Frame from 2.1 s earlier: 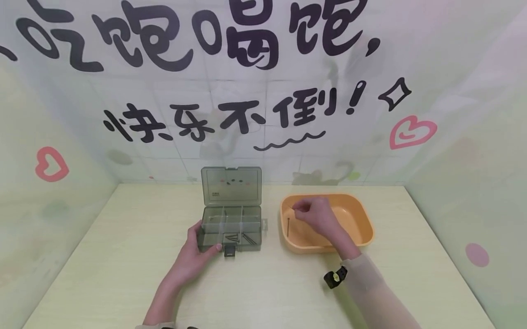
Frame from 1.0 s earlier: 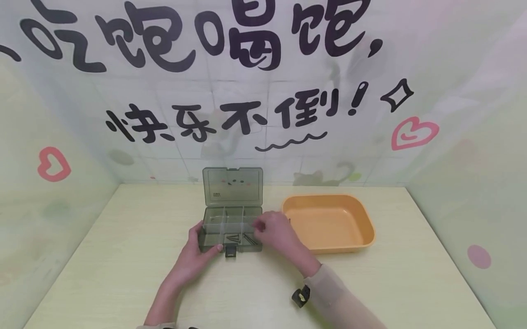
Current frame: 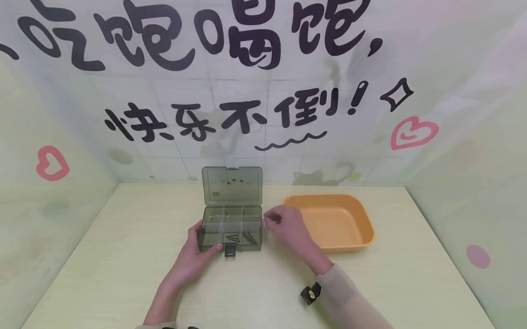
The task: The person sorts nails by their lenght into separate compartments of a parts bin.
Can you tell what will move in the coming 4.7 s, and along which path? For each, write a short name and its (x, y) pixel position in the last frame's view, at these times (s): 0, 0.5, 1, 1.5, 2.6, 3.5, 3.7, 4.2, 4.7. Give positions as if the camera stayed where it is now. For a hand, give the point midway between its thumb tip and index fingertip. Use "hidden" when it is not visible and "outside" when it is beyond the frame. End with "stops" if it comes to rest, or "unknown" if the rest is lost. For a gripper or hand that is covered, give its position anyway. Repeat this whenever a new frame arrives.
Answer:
long dark nail: (289, 227) (289, 227) (289, 227) hidden hidden (284, 208) (272, 209) (251, 215) (249, 224)
right hand: (258, 218) (280, 211) (282, 217) (283, 223) (282, 218) (276, 209) (265, 211) (246, 218) (244, 223)

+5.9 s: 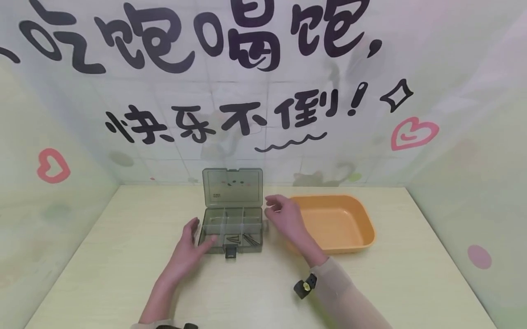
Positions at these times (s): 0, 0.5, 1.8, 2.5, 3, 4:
left hand: (198, 225) (193, 192) (198, 183) (190, 182) (189, 188) (197, 204)
right hand: (259, 205) (259, 193) (251, 193) (251, 193) (252, 193) (251, 204)

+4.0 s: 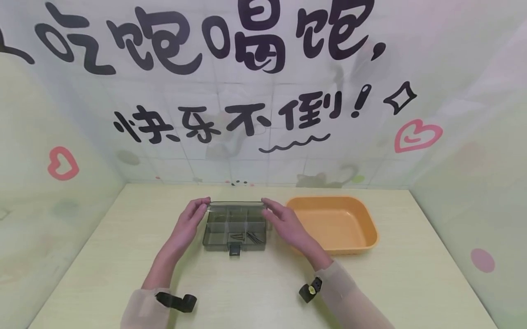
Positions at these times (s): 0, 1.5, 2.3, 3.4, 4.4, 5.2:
left hand: (201, 203) (205, 225) (211, 231) stops
right hand: (254, 204) (253, 227) (239, 237) (236, 239) (228, 239) (227, 236)

